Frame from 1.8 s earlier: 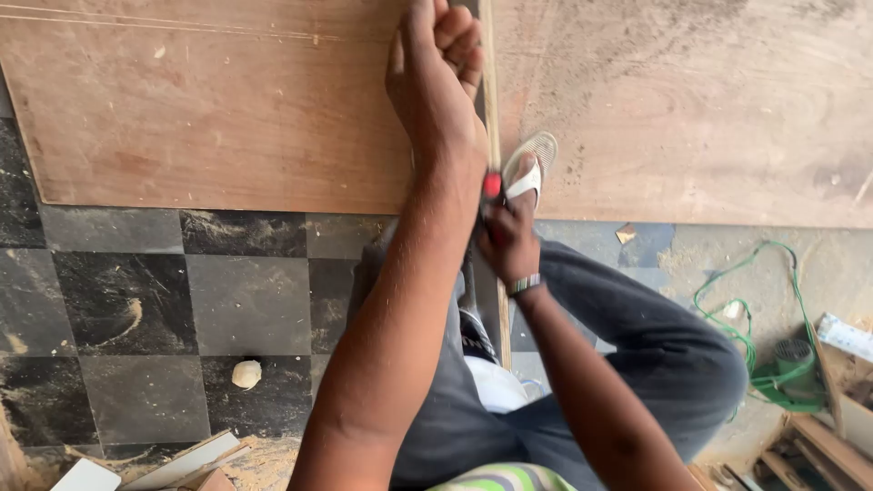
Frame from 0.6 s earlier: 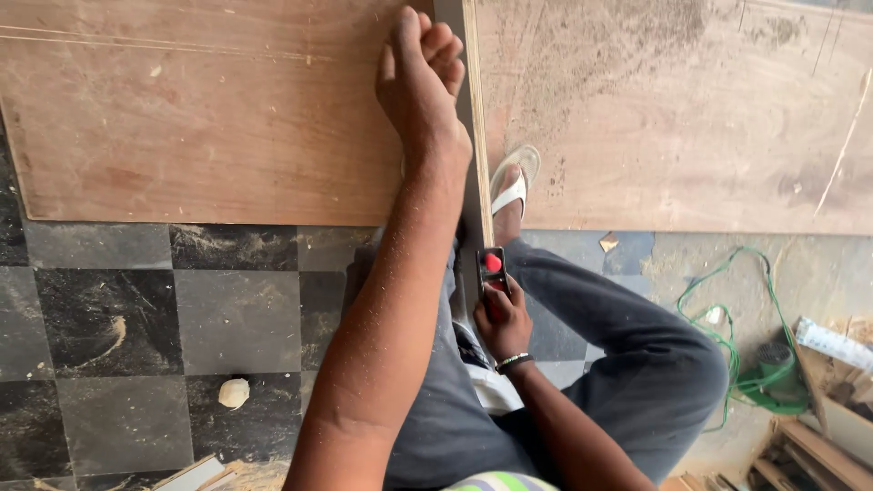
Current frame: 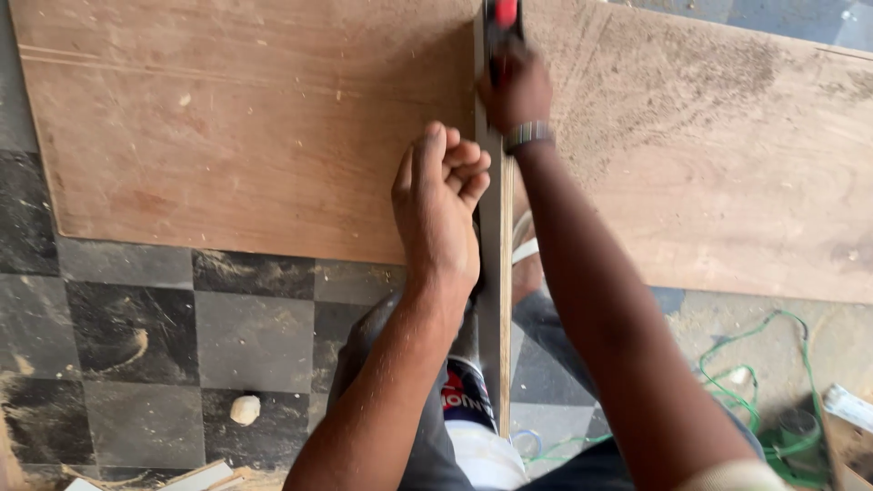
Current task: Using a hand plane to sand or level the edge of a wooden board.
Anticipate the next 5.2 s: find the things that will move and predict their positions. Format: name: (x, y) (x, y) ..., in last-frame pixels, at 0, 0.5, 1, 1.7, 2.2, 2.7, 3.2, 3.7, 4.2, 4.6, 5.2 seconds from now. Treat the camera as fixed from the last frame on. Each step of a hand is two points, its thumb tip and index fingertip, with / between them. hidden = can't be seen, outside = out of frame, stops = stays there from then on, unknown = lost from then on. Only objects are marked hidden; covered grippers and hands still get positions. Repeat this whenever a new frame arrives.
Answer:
black hand plane with red knob: (505, 33) (506, 119) (517, 329) outside (516, 312) (519, 149) outside (517, 327) (513, 77) (507, 4) (516, 328)
left hand: (433, 129)/(454, 139) (441, 137)/(462, 137) (494, 154)/(517, 145) (464, 141)/(486, 153) (499, 156)/(520, 150) (474, 160)/(496, 171) (461, 131)/(481, 140) (496, 154)/(516, 148) (490, 153)/(511, 164) (469, 140)/(488, 149) (486, 148)/(505, 143)
right hand: (486, 69)/(498, 51) (498, 147)/(495, 139) (500, 353)/(510, 334) outside (498, 334)/(509, 312) (511, 177)/(512, 162) outside (500, 347)/(509, 327) (494, 107)/(500, 100) (495, 1)/outside (500, 348)/(508, 331)

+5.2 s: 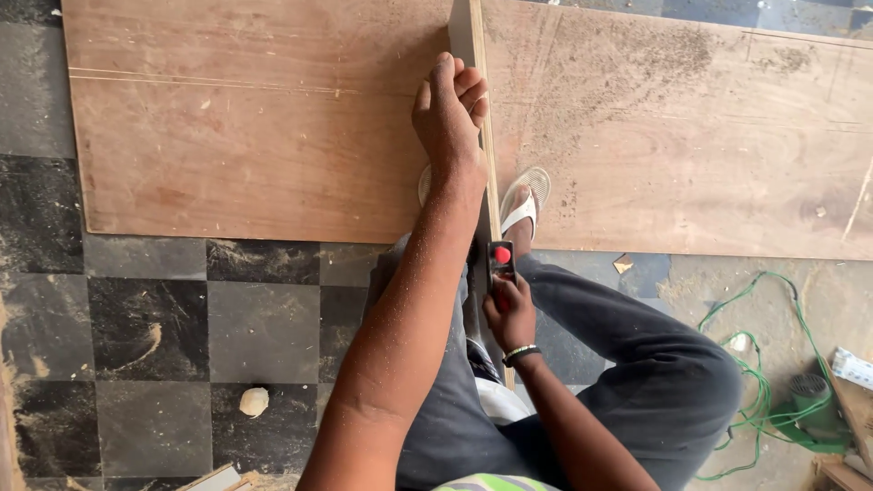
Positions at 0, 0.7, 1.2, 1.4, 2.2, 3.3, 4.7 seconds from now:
black hand plane with red knob: (502, 274) (497, 220) (494, 182) (503, 274) outside (482, 86) (498, 170)
left hand: (444, 57)/(462, 63) (411, 60)/(428, 69) (444, 50)/(460, 60) (459, 54)/(473, 64) (410, 51)/(430, 64) (434, 46)/(456, 60) (462, 46)/(482, 60)
right hand: (489, 296)/(495, 278) outside/(469, 3) (480, 203)/(489, 189) (488, 292)/(496, 274) outside (475, 105)/(479, 108) (486, 191)/(492, 181)

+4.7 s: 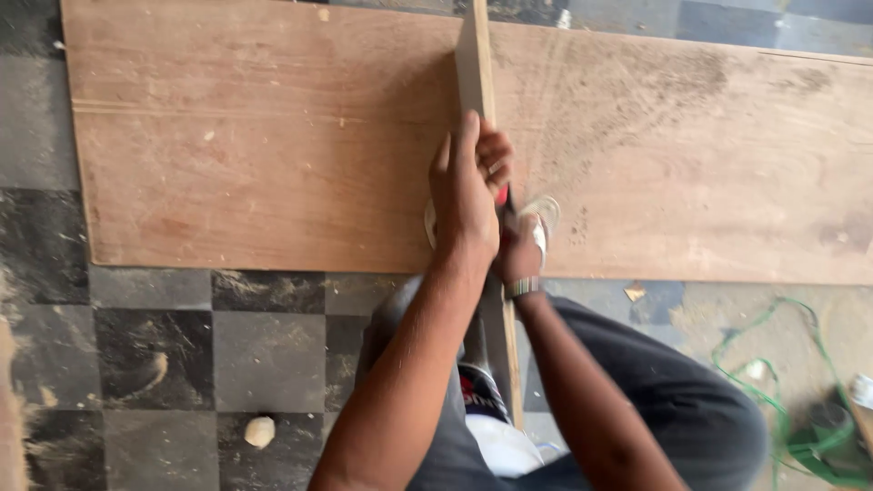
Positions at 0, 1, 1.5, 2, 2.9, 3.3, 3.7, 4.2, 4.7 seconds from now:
black hand plane with red knob: (505, 211) (505, 269) (505, 183) (473, 15) (503, 226) (492, 159) (480, 91) (507, 322) (467, 52)
left hand: (467, 119)/(488, 129) (450, 126)/(467, 131) (463, 120)/(485, 131) (426, 120)/(445, 129) (454, 118)/(475, 124) (427, 118)/(446, 129) (435, 125)/(455, 132) (508, 142)/(525, 151) (422, 125)/(441, 134)
right hand: (492, 233)/(499, 223) (488, 289)/(500, 270) (487, 193)/(489, 186) (462, 6)/(464, 11) (492, 242)/(497, 232) (447, 3)/(456, 14) (475, 115)/(474, 110) (495, 342)/(501, 328) (455, 75)/(464, 67)

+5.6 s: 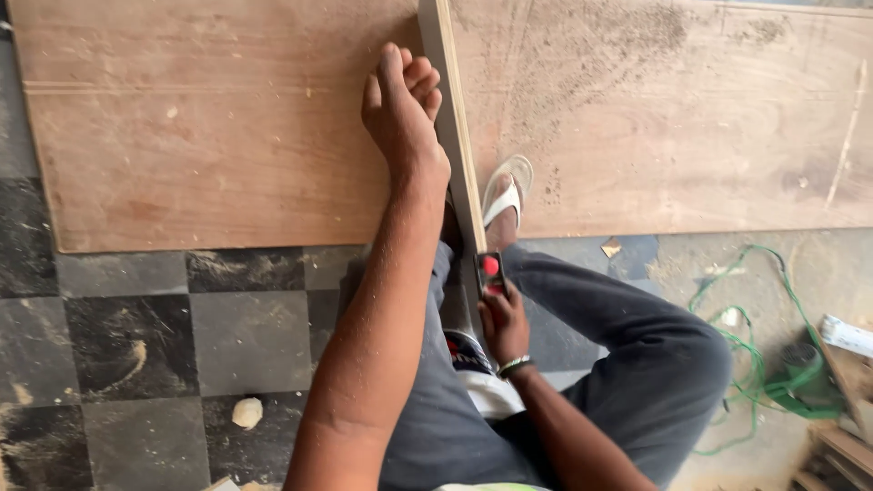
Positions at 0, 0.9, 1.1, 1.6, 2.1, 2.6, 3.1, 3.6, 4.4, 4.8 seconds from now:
black hand plane with red knob: (492, 284) (468, 203) (490, 283) (439, 58) (482, 247) (484, 193) (495, 182) (490, 233) (479, 148) (482, 224)
narrow grey-faced plywood board: (461, 177) (461, 177) (461, 177) (461, 177) (461, 177) (476, 131) stops
left hand: (387, 50)/(408, 54) (388, 27)/(420, 47) (385, 28)/(415, 38) (383, 25)/(408, 36) (411, 62)/(437, 65) (395, 64)/(413, 68) (433, 25)/(454, 36) (404, 34)/(423, 39) (404, 38)/(425, 47) (397, 38)/(415, 43)
right hand: (479, 298)/(485, 286) (460, 225)/(467, 203) (476, 303)/(480, 286) (440, 91)/(446, 80) (470, 273)/(478, 255) (468, 215)/(479, 203) (475, 206)/(487, 194) (477, 259)/(491, 232) (471, 161)/(480, 143) (471, 245)/(481, 228)

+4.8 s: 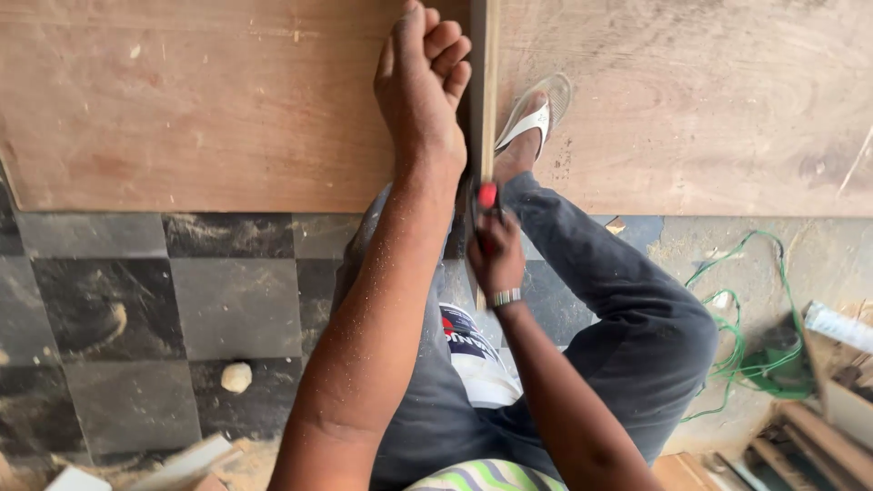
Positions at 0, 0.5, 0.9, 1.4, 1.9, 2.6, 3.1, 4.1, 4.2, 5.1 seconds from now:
black hand plane with red knob: (487, 215) (496, 138) (487, 205) (497, 135) (492, 116) (490, 245) (502, 191) (503, 212) (504, 204) (511, 246)
narrow grey-faced plywood board: (484, 109) (484, 109) (484, 109) (484, 109) (484, 109) (484, 109) (484, 109) (485, 111) (486, 108) (514, 133)
left hand: (411, 12)/(433, 17) (403, 5)/(444, 17) (418, 12)/(442, 15) (416, 17)/(447, 24) (421, 11)/(444, 19) (433, 18)/(466, 15) (415, 134)/(436, 156) (496, 282)/(479, 282) (493, 274)/(478, 275) (576, 86)/(563, 86)
right hand: (473, 237)/(486, 220) (479, 161)/(487, 142) (471, 232)/(482, 212) (488, 164)/(494, 143) (486, 134)/(484, 129) (472, 268)/(480, 249) (486, 219)/(496, 199) (487, 242)/(498, 222) (487, 233)/(498, 214) (493, 268)/(503, 252)

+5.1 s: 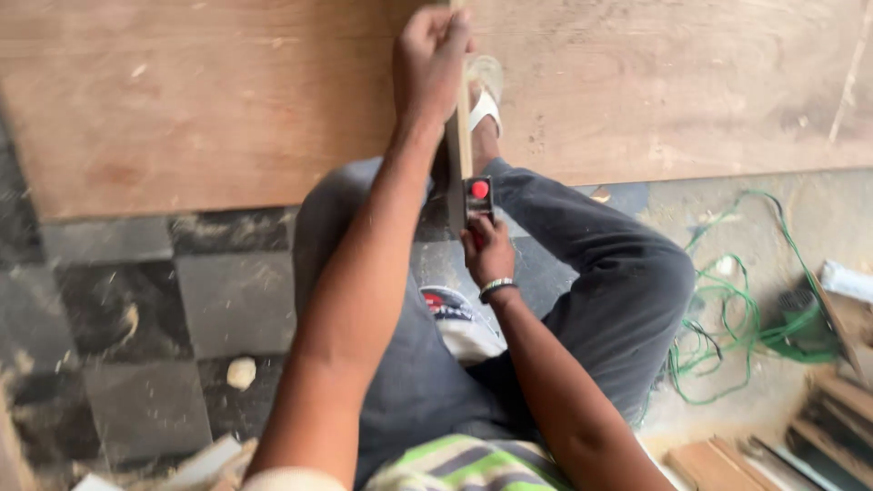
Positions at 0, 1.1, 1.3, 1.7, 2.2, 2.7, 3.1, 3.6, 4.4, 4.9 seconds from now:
black hand plane with red knob: (480, 209) (477, 117) (471, 71) (475, 239) (471, 77) (467, 190) (469, 114) (475, 117) (470, 128) (473, 225)
narrow grey-faced plywood board: (460, 89) (461, 112) stops
left hand: (481, 9)/(479, 20) outside outside outside outside outside outside outside outside outside
right hand: (465, 232)/(474, 215) (462, 142)/(466, 127) (454, 85)/(458, 75) (460, 259)/(468, 244) (453, 91)/(460, 82) (449, 198)/(453, 185) (450, 139)/(461, 123) (455, 118)/(467, 103) (451, 155)/(455, 141) (460, 249)/(466, 235)

